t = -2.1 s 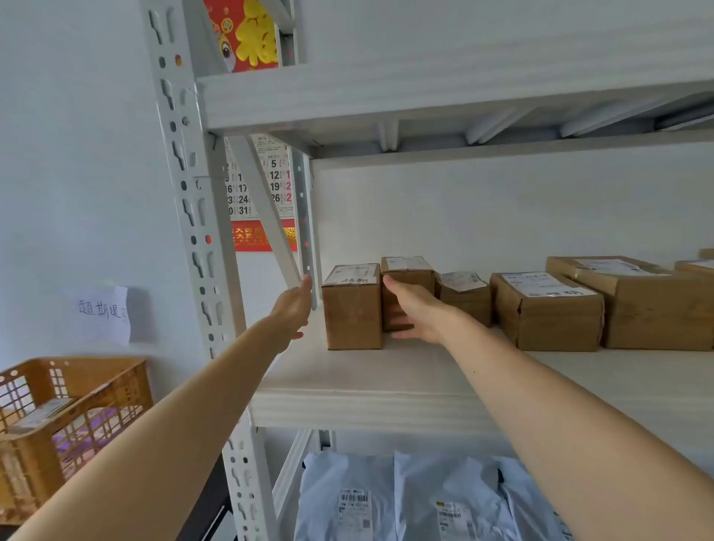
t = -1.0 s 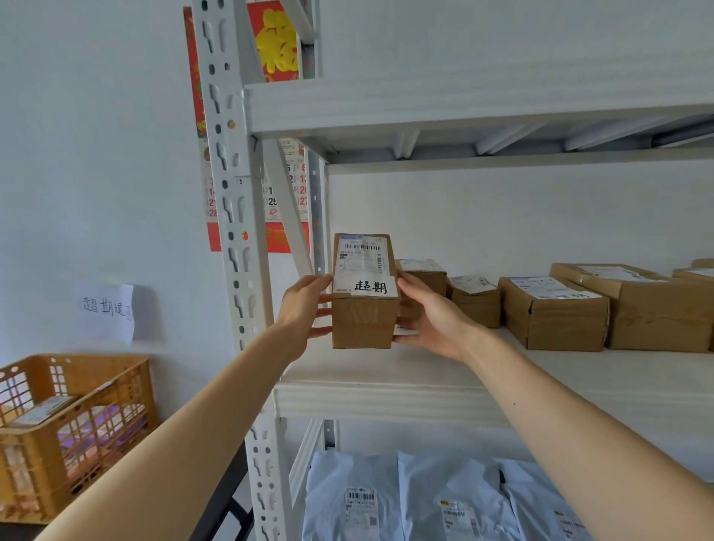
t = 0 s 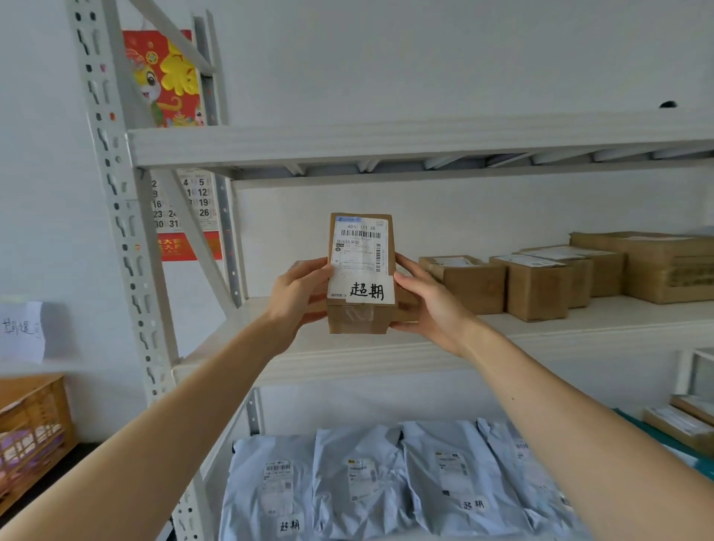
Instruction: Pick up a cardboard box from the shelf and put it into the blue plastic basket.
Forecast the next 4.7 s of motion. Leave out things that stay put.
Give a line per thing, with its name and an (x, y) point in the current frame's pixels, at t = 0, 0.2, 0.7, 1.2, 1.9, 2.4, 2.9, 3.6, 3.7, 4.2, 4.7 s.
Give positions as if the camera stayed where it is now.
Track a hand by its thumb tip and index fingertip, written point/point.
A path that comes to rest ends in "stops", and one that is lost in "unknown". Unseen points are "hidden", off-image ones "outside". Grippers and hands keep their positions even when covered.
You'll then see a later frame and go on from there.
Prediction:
tall cardboard box with handwritten sticker: (360, 273) (424, 279) (661, 326) outside outside outside outside outside outside outside outside
left hand: (331, 267)/(335, 261) (402, 274)/(396, 265) (637, 312)/(625, 304) outside outside outside outside outside outside outside outside
right hand: (392, 274)/(386, 253) (461, 281)/(453, 256) outside outside outside outside outside outside outside outside outside

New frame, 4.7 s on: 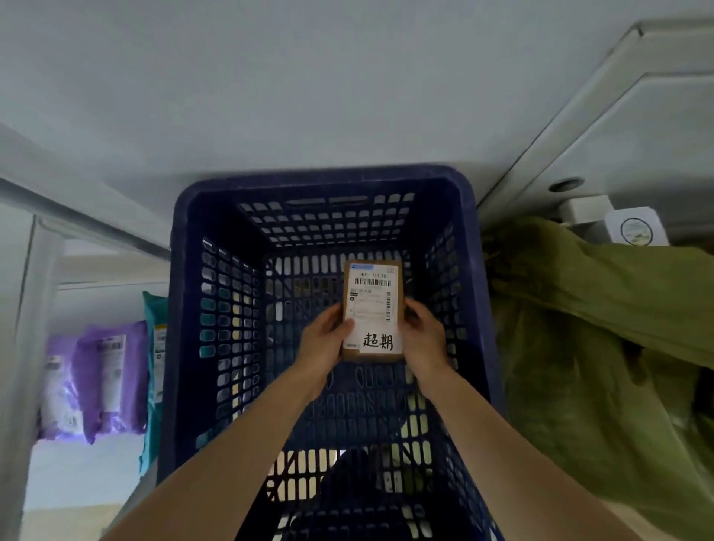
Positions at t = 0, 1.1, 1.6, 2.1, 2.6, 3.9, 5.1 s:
tall cardboard box with handwritten sticker: (373, 311) (383, 280) (382, 284) (382, 284) (382, 284) hidden hidden
left hand: (352, 321)/(350, 302) (352, 302)/(347, 271) (283, 473)/(264, 363) unknown
right hand: (392, 314)/(396, 296) (407, 302)/(406, 272) (466, 407)/(435, 333) unknown

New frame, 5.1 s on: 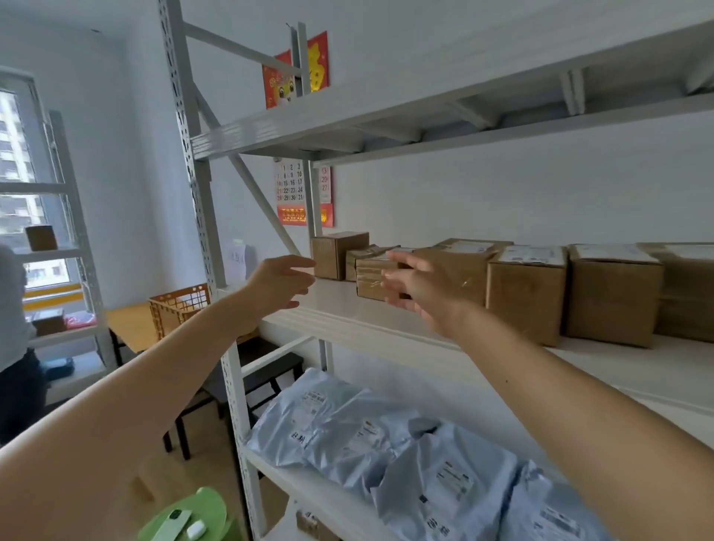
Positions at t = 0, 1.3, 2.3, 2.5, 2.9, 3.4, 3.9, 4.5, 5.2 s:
cardboard box with plain shipping label: (339, 254) (339, 254) (317, 248) (303, 248) (264, 249) (234, 258) (240, 244) (276, 247) (295, 254)
left hand: (311, 279)/(316, 266) (311, 226)/(317, 232) (290, 235)/(299, 232) (275, 242)/(282, 235) (229, 261)/(238, 242) (193, 296)/(204, 257) (203, 272)/(214, 240) (258, 237)/(264, 239) (281, 234)/(283, 234)
right hand: (387, 275)/(383, 255) (337, 235)/(345, 226) (315, 250)/(327, 238) (300, 254)/(314, 237) (260, 271)/(276, 242) (220, 293)/(242, 256) (238, 273)/(250, 242) (273, 238)/(287, 232) (293, 238)/(304, 238)

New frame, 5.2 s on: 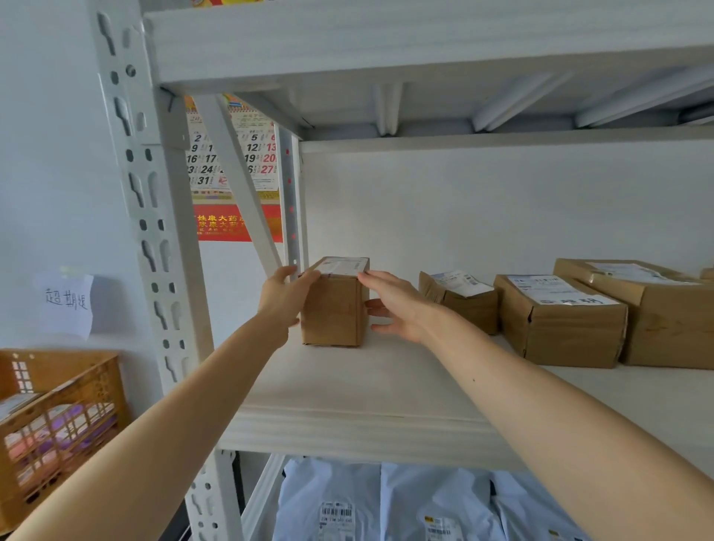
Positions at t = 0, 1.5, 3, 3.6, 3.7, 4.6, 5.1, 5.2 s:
small crumpled cardboard box: (460, 300) (459, 302) (541, 314) (679, 418) (669, 403) (451, 308) (430, 317) (428, 317)
left hand: (318, 267)/(301, 264) (448, 294)/(444, 289) (513, 373)/(475, 293) (588, 499)/(561, 394) (585, 476)/(553, 382) (424, 302)/(426, 293) (412, 310)/(416, 294) (412, 311)/(411, 291)
right hand: (357, 274)/(358, 272) (461, 259)/(464, 264) (587, 395)/(574, 316) outside outside/(708, 393) (463, 323)/(454, 303) (441, 310)/(436, 309) (440, 308)/(435, 309)

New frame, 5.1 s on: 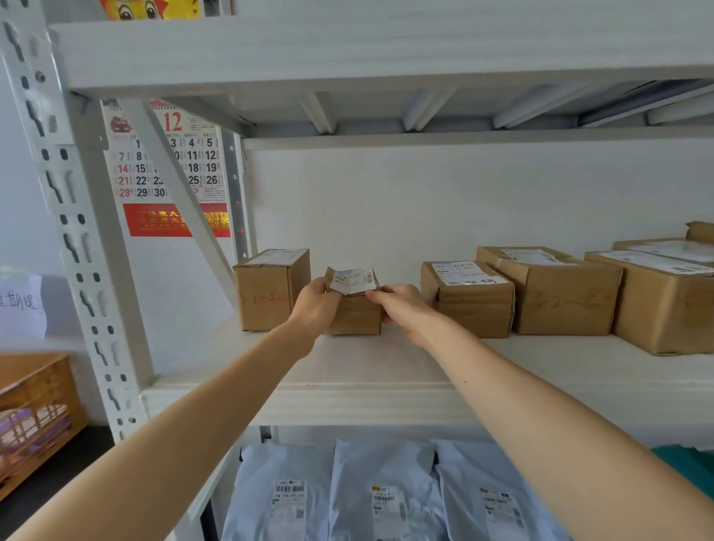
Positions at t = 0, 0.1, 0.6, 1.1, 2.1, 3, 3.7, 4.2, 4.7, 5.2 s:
wide cardboard box with handwritten sticker: (469, 297) (469, 297) (469, 297) (469, 297) (456, 298) (448, 287) (490, 302) (707, 339) outside outside
left hand: (336, 294)/(343, 280) (336, 295)/(338, 277) (344, 272)/(344, 240) (433, 271)/(428, 246) (437, 277)/(439, 293) (420, 302)/(414, 292) (446, 351)/(432, 307) (702, 433)/(650, 358) outside unknown
right hand: (365, 294)/(363, 294) (364, 292)/(362, 294) (393, 265)/(402, 256) (489, 256)/(489, 247) (503, 278)/(492, 279) (498, 296)/(492, 287) (551, 339)/(539, 303) outside unknown

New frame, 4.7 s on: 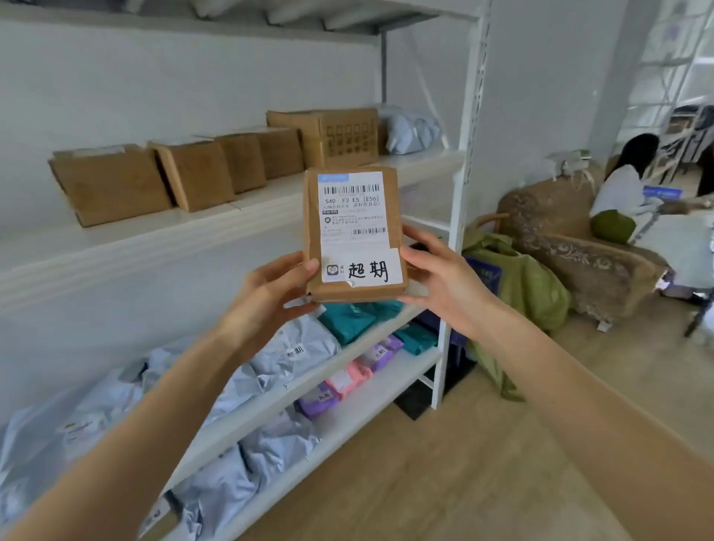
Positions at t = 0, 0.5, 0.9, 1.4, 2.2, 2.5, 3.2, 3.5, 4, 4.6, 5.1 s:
wide cardboard box with handwritten sticker: (355, 234) (474, 292) (488, 279) (503, 268) (504, 240) (487, 235) (464, 240) (449, 249) (424, 269) (417, 282) (416, 282)
left hand: (321, 266)/(324, 260) (451, 312)/(443, 304) (471, 287)/(462, 285) (493, 268)/(482, 274) (502, 244)/(492, 247) (484, 240)/(475, 242) (466, 243)/(457, 246) (451, 251)/(442, 257) (426, 273)/(417, 279) (419, 282)/(411, 288) (419, 283)/(414, 283)
right hand: (397, 252)/(393, 226) (509, 300)/(500, 289) (516, 280)/(507, 278) (524, 266)/(518, 267) (519, 235)/(513, 237) (501, 229)/(496, 230) (474, 232)/(469, 234) (463, 241)/(456, 242) (445, 263)/(436, 262) (437, 278)/(427, 276) (435, 278)/(427, 275)

